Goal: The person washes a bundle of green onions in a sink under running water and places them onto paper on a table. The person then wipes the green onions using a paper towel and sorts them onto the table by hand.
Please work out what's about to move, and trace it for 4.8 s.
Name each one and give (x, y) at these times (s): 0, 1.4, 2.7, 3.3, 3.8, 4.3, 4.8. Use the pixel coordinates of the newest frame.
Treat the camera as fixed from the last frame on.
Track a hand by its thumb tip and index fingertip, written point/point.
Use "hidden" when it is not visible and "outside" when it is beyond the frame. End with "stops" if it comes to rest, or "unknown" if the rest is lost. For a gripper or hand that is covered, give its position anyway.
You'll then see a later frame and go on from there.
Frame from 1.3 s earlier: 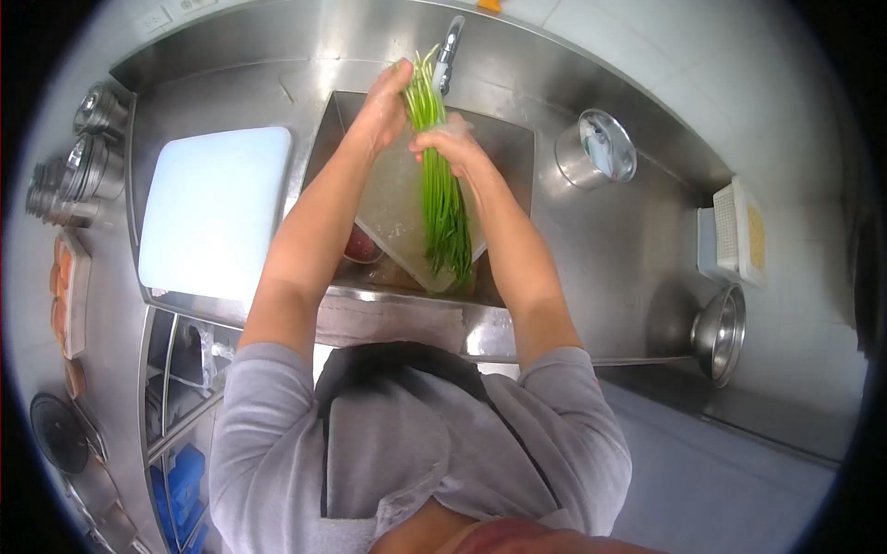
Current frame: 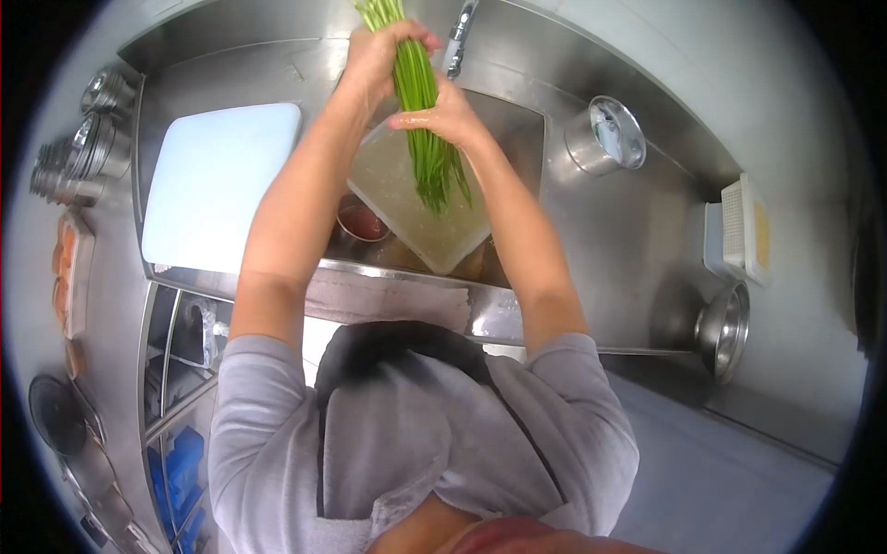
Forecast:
bundle of green onions: (419, 100) (390, 62) (340, 69) (384, 89) (392, 91) (391, 93) (405, 102)
left hand: (423, 28)/(422, 30) outside (328, 15)/(321, 7) (429, 67)/(400, 39) (444, 97)/(437, 71) (433, 77)/(411, 59) (445, 101)/(438, 60)
right hand: (393, 114)/(408, 73) (430, 184)/(433, 179) (445, 116)/(449, 115) (317, 33)/(344, 2) outside (368, 24)/(376, 13) outside

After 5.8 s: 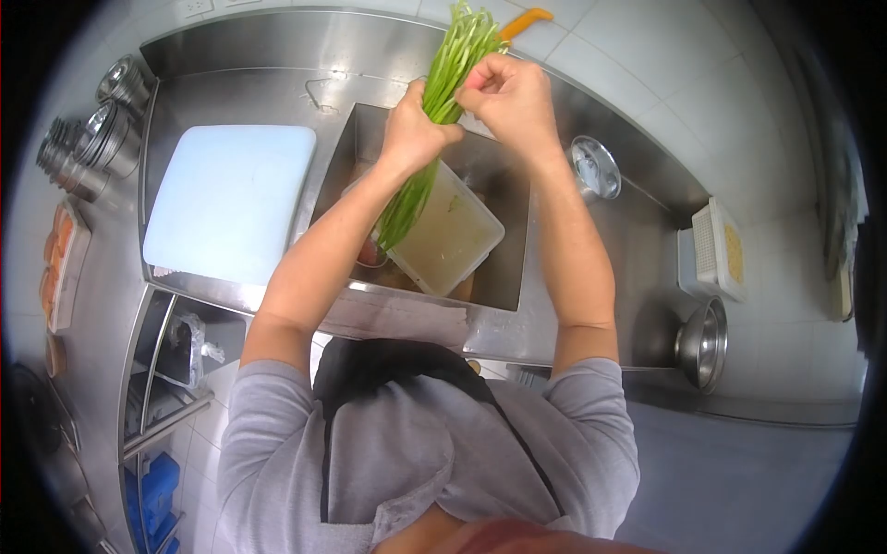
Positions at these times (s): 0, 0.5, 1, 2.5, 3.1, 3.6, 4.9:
bundle of green onions: (434, 122) (437, 125) (436, 127) (487, 69) (495, 115) (339, 518) outside
left hand: (460, 127)/(439, 95) (461, 133)/(445, 99) (467, 134)/(446, 97) (412, 177)/(406, 168) (295, 339)/(258, 329) (370, 515)/(363, 514) outside
right hand: (464, 92)/(473, 88) (485, 53)/(489, 44) (422, 87)/(433, 73) outside (486, 52)/(494, 27) (332, 523)/(304, 523) outside

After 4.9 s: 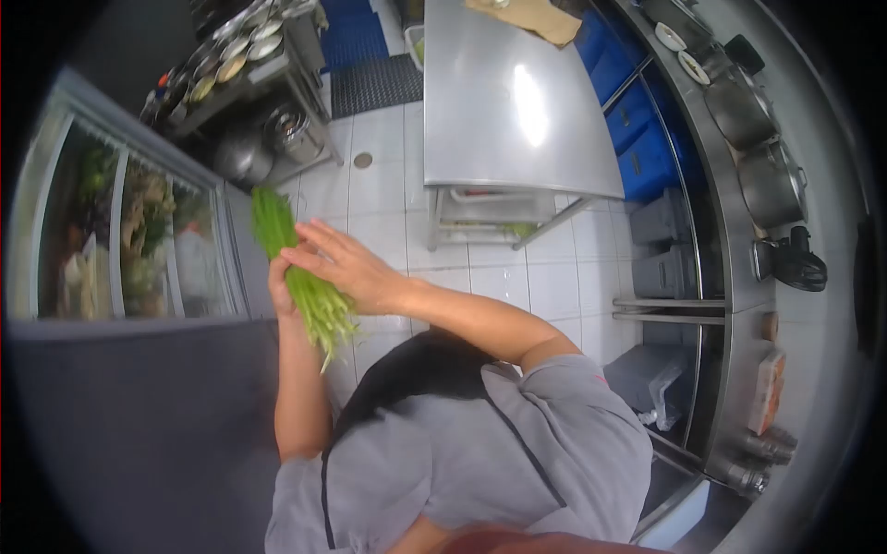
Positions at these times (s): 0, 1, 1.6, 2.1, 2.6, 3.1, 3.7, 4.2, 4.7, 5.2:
bundle of green onions: (298, 270) (318, 48) outside outside outside (503, 21) (510, 54) (494, 53) stops
brown paper sheet: (527, 14) (527, 14) (527, 14) (512, 18) (500, 52) (489, 64) stops
crumpled white paper towel: (499, 3) (499, 3) (499, 3) (499, 3) (499, 3) (499, 3) (499, 3) (499, 3) (461, 28) (490, 21)
left hand: (289, 252)/(303, 235) (311, 63)/(324, 61) outside/(366, 1) outside outside (502, 17)/(503, 25) (502, 36)/(504, 35) (490, 39)/(496, 39) (457, 8)/(469, 13) (480, 12)/(494, 6)
right hand: (328, 286)/(292, 261) (410, 89)/(408, 89) (471, 13)/(474, 13) (463, 22)/(474, 14) (455, 33)/(466, 27) (497, 36)/(506, 45) (505, 59)/(527, 66) (491, 52)/(503, 56) (501, 57)/(506, 60) (487, 59)/(490, 61)

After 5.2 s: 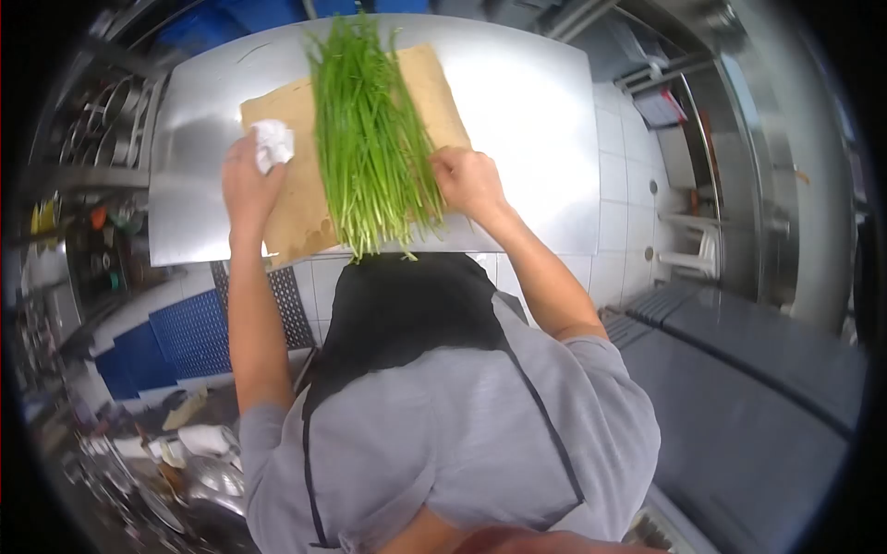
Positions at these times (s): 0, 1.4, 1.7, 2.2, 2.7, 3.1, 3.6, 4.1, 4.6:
left hand: (276, 159)/(262, 132) (213, 191)/(214, 193) (166, 171)/(167, 171) (224, 137)/(226, 131) (310, 164)/(302, 148) (371, 154)/(362, 135) (328, 136)/(311, 128) (328, 140)/(304, 114) (293, 166)/(284, 132)
right hand: (448, 158)/(444, 154) (338, 176)/(340, 173) (417, 167)/(418, 167) (428, 139)/(431, 132) (448, 133)/(449, 121) (454, 136)/(454, 129) (383, 158)/(397, 125) (407, 138)/(419, 132) (474, 113)/(475, 114)

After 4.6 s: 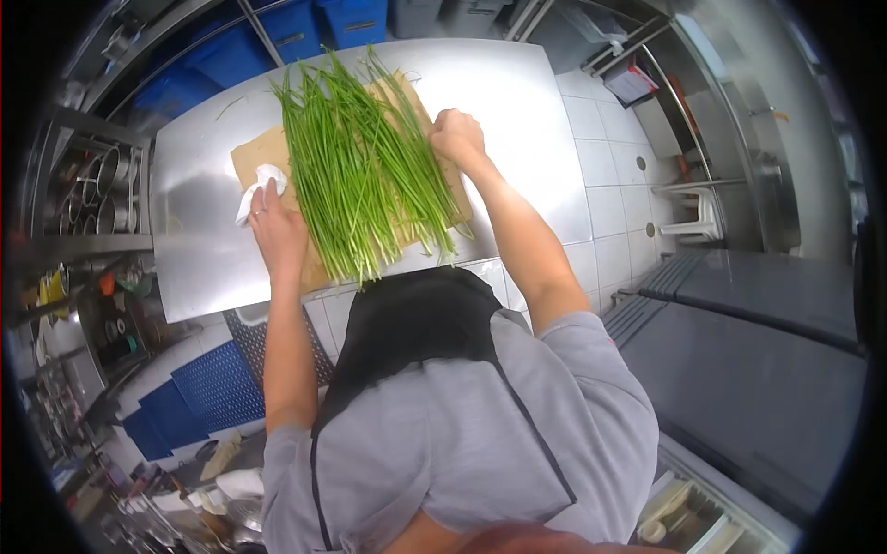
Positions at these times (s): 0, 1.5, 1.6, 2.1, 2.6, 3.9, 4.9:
bundle of green onions: (363, 166) (476, 156) (476, 155) (469, 148) stops
brown paper sheet: (349, 180) (457, 168) (456, 167) (453, 156) stops
crumpled white paper towel: (263, 187) (391, 154) (392, 151) (393, 157) (389, 164) stops
left hand: (285, 210)/(271, 180) (410, 179)/(417, 156) (408, 177)/(412, 152) (369, 165)/(373, 144) (250, 124)/(250, 116) (652, 225)/(652, 225) (706, 147)/(707, 140)
right hand: (443, 130)/(445, 130) (493, 195)/(498, 192) (491, 198)/(497, 193) (516, 192)/(515, 188) (554, 207)/(554, 203) (652, 246)/(658, 234) (706, 151)/(702, 149)

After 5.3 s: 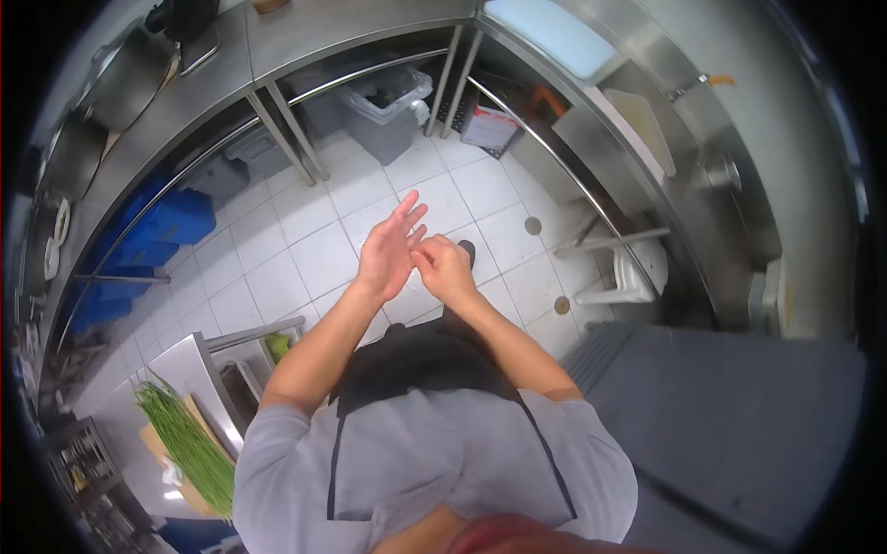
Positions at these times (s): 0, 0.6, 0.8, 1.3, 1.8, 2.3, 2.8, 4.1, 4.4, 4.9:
bundle of green onions: (191, 446) (191, 446) (191, 446) (191, 446) (191, 446) (191, 446) (191, 446) (204, 459) stops
left hand: (395, 216)/(415, 195) (360, 236)/(348, 239) (390, 317)/(378, 318) (516, 396)/(505, 398) (496, 438)/(503, 435) (475, 475)/(482, 473) (406, 537)/(397, 538) (193, 493)/(187, 486) (189, 497)/(181, 491) (200, 495)/(198, 490)
right hand: (417, 254)/(418, 250) (419, 71)/(414, 69) (435, 91)/(436, 94) (442, 215)/(447, 209) (402, 329)/(401, 330) (345, 452)/(348, 450) (264, 553)/(266, 549) (234, 484)/(232, 474) (230, 481)/(233, 478) (216, 499)/(214, 492)

